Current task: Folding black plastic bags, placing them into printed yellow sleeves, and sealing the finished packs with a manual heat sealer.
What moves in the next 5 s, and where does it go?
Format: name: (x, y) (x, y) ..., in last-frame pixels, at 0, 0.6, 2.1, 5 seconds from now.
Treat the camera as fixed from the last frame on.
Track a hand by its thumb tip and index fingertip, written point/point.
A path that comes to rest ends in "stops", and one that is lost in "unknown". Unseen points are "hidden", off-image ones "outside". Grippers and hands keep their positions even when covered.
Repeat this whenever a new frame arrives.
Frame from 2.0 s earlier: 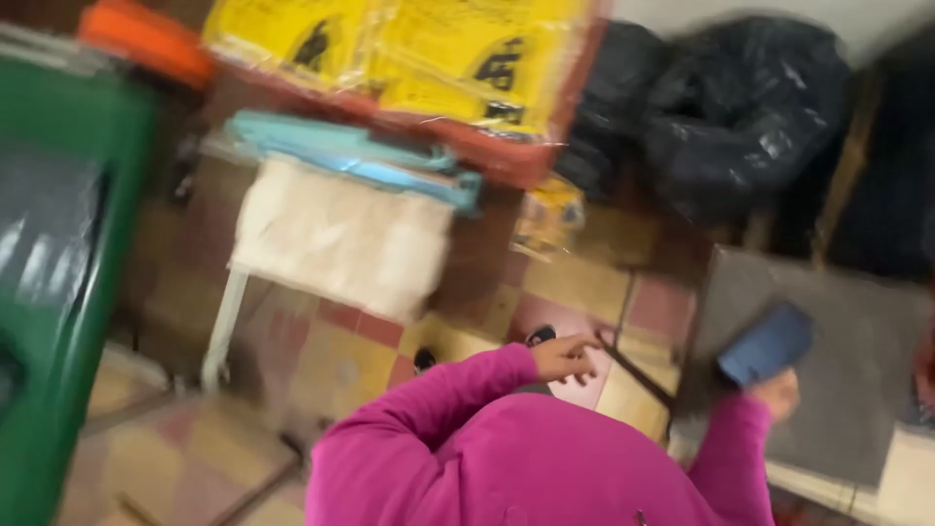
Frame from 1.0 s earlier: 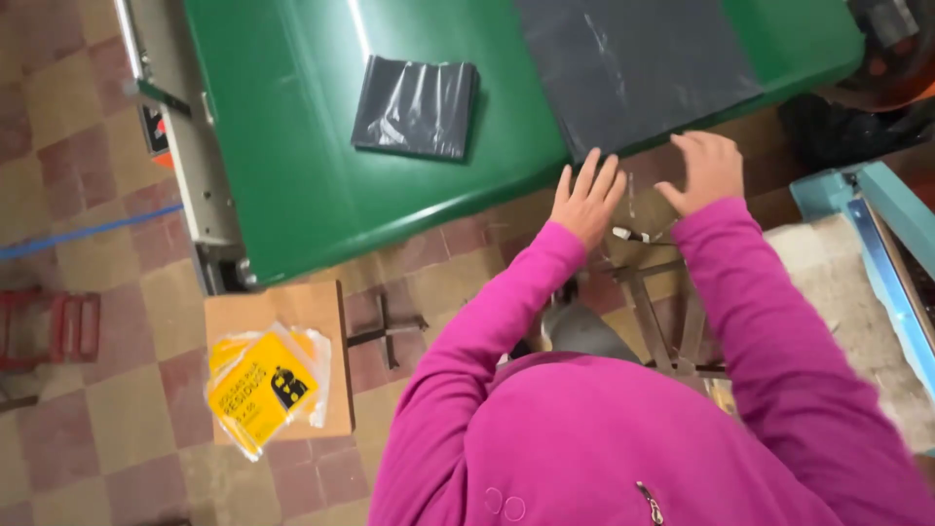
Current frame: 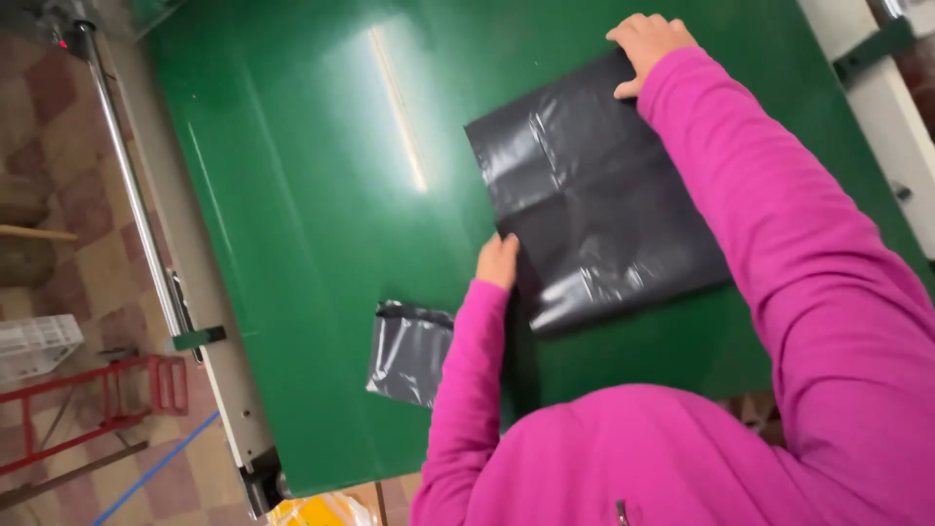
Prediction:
bundle of black plastic bags: (602, 197) (608, 241) (664, 280) hidden
yellow printed sleeve: (314, 514) (314, 514) (314, 514) outside
left hand: (510, 229)/(503, 233) (510, 239)/(502, 253) (622, 264)/(608, 261) outside
right hand: (618, 94)/(612, 52) (644, 169)/(640, 159) (725, 283)/(705, 280) unknown

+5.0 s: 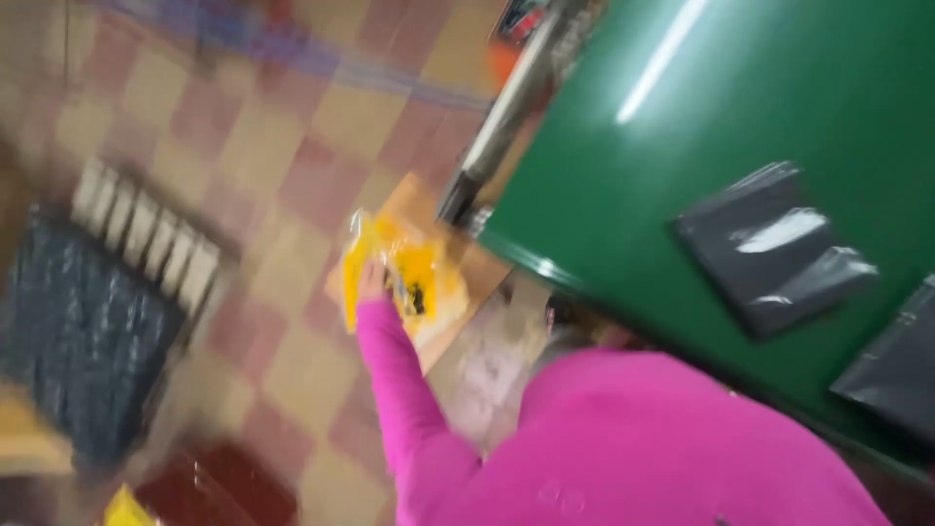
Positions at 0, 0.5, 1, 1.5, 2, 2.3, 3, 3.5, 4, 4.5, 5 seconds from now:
bundle of black plastic bags: (771, 248) (771, 248) (771, 248) (771, 248) (771, 248) (771, 248) (811, 249) (780, 246) (756, 244) (794, 352) (738, 302)
yellow printed sleeve: (383, 270) outside outside outside outside outside outside stops
yellow printed sleeve: hidden (391, 271) (391, 271) (391, 271) (391, 271) (391, 271) (391, 271) (388, 281) (392, 276) (741, 139) (732, 147)
left hand: (394, 258)/(401, 268) outside outside outside (902, 384)/(899, 375) outside (797, 203)/(789, 173) (433, 288)/(422, 283) (398, 274)/(401, 274) (758, 217)/(753, 207) (764, 223)/(766, 205)

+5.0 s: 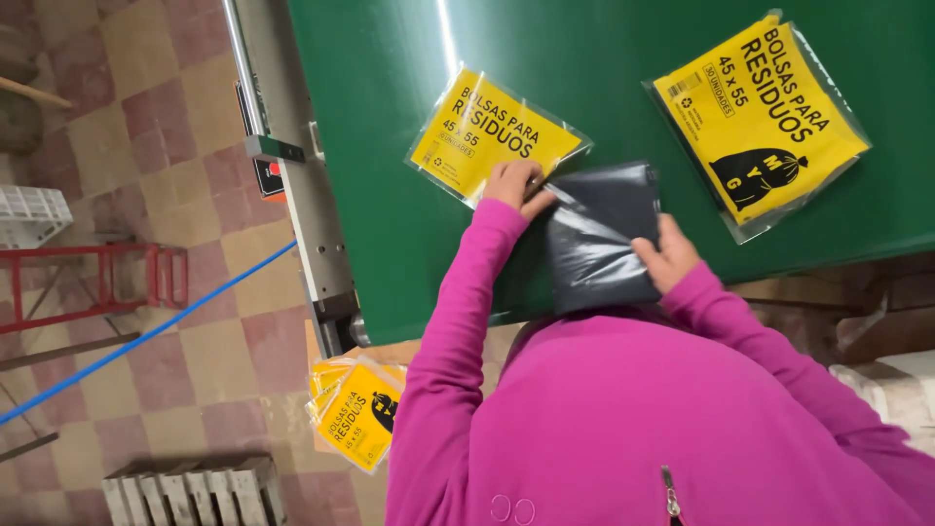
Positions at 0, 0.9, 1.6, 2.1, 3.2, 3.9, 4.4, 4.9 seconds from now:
bundle of black plastic bags: (603, 238) (602, 260) (551, 269) (541, 257) (693, 54) hidden hidden hidden
yellow printed sleeve: (497, 142) (502, 133) (506, 130) (501, 138) (707, 27) (710, 106) (712, 110) (717, 101)
left hand: (547, 195)/(538, 181) (531, 199)/(526, 194) (542, 198)/(541, 186) (471, 224)/(459, 224) (602, 107)/(591, 98) (794, 122)/(802, 68) (805, 136)/(805, 76) (801, 119)/(796, 63)
right hand: (639, 239)/(643, 214) (628, 270)/(633, 244) (564, 254)/(580, 226) (569, 189)/(569, 193) outside (856, 158)/(902, 116) (927, 154)/outside (881, 132)/(899, 126)

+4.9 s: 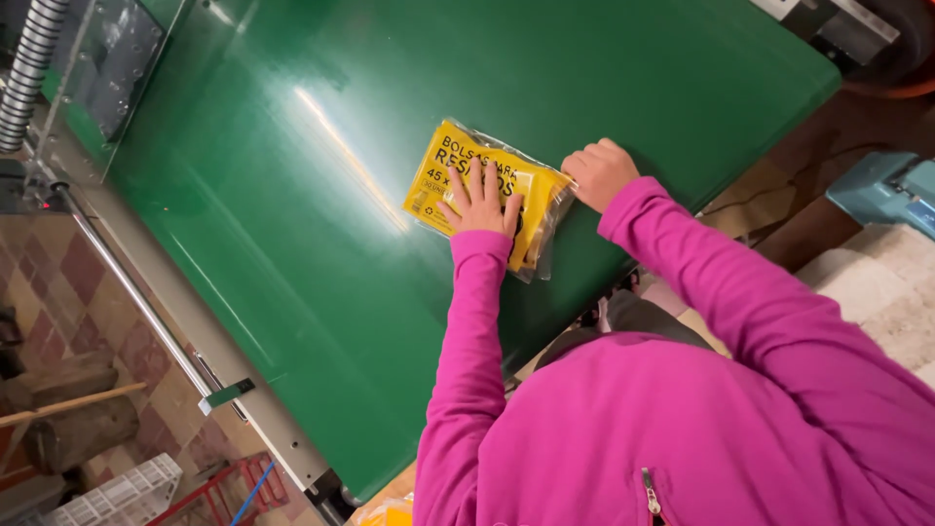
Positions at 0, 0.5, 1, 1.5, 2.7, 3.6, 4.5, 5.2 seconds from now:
yellow printed sleeve: (504, 209) (508, 209) (521, 211) (836, 433) outside outside outside outside
yellow printed sleeve: (482, 194) (493, 199) (505, 206) (828, 434) (894, 328) (890, 309) (925, 318) outside
light blue heat sealer: (888, 197) (888, 197) (888, 197) (888, 197) (888, 197) (888, 197) outside outside
left hand: (518, 196)/(488, 165) (538, 201)/(502, 164) (533, 229)/(501, 175) (816, 390)/(835, 366) outside/(903, 256) (931, 239)/(896, 240) outside (909, 349)/(885, 291)
right hand: (567, 180)/(570, 174) (581, 160)/(585, 164) (559, 208)/(559, 205) outside outside outside outside outside

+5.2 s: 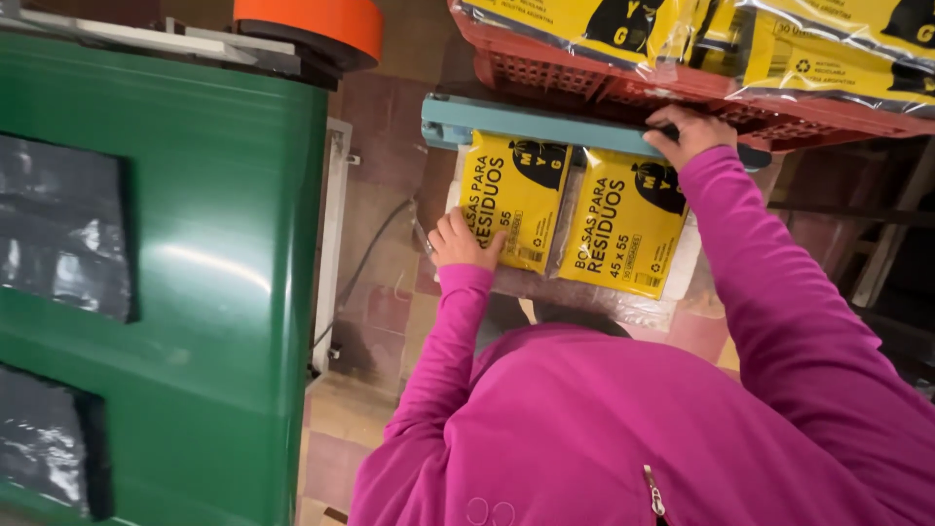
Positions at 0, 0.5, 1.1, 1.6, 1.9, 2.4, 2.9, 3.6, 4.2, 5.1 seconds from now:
yellow printed sleeve: (624, 222) (624, 222) (624, 222) (624, 222) (624, 222) (618, 237) (540, 256) outside hidden hidden
yellow printed sleeve: (513, 202) (514, 200) (519, 197) (521, 201) (519, 198) (511, 225) (512, 223) (814, 52) hidden hidden
light blue heat sealer: (584, 134) (586, 132) (588, 126) (592, 128) (605, 118) (579, 101) stops
bundle of black plastic bags: (61, 222) (61, 222) (61, 222) (61, 222) (61, 222) (61, 222) (61, 222) (61, 222) (61, 222) (143, 312)
left hand: (504, 234)/(457, 205) (500, 236)/(452, 213) (511, 192)/(460, 173) (512, 194)/(466, 173) (507, 189)/(485, 181) (495, 226)/(482, 206) (514, 245)/(503, 231) outside (533, 184)/(505, 123) (144, 366)/(150, 358)
right hand: (643, 135)/(654, 121) (643, 139)/(653, 129) (644, 134)/(654, 128) (641, 137)/(652, 128) (693, 151)/(686, 150) (646, 233)/(660, 208) (574, 253)/(580, 235) (933, 64)/outside (721, 70)/(721, 22) (170, 171)/(178, 176)

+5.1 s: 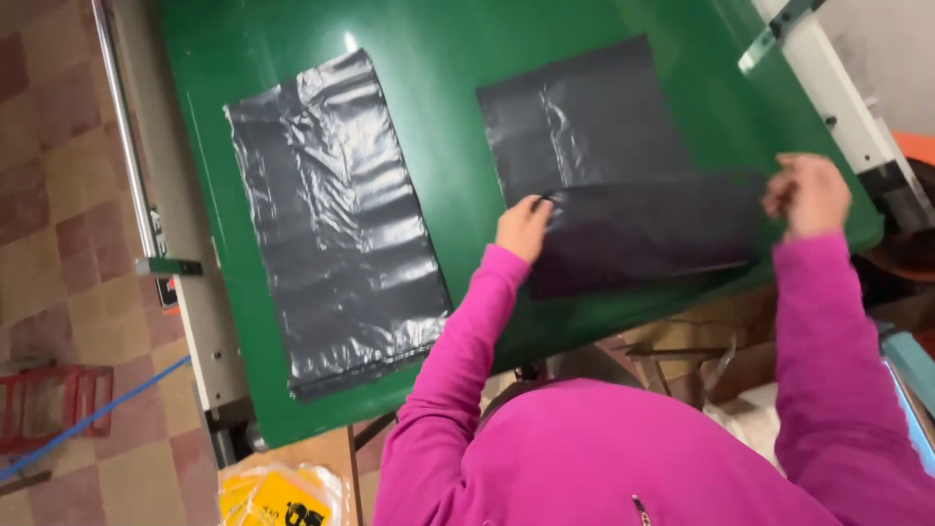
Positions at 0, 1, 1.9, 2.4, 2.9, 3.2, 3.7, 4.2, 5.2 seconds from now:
bundle of black plastic bags: (614, 183) (601, 192) (641, 224) (659, 199) stops
bundle of black plastic bags: (336, 226) (336, 226) (336, 226) (338, 218) (359, 222) (377, 228) (400, 188) (405, 193) (414, 232)
left hand: (551, 208)/(547, 204) (502, 182)/(494, 192) (591, 188)/(595, 219) (457, 245)/(425, 229) (410, 369)/(363, 326) (338, 395)/(328, 384) (304, 206)/(299, 205) (303, 222)/(300, 226) (363, 317)/(358, 310)
right hand: (808, 157)/(781, 156) (674, 192)/(657, 176) (661, 280)/(653, 265) (596, 257)/(599, 238) (424, 279)/(440, 294) (491, 299)/(497, 312) (431, 110)/(433, 110) (387, 106)/(383, 79) (382, 320)/(351, 283)

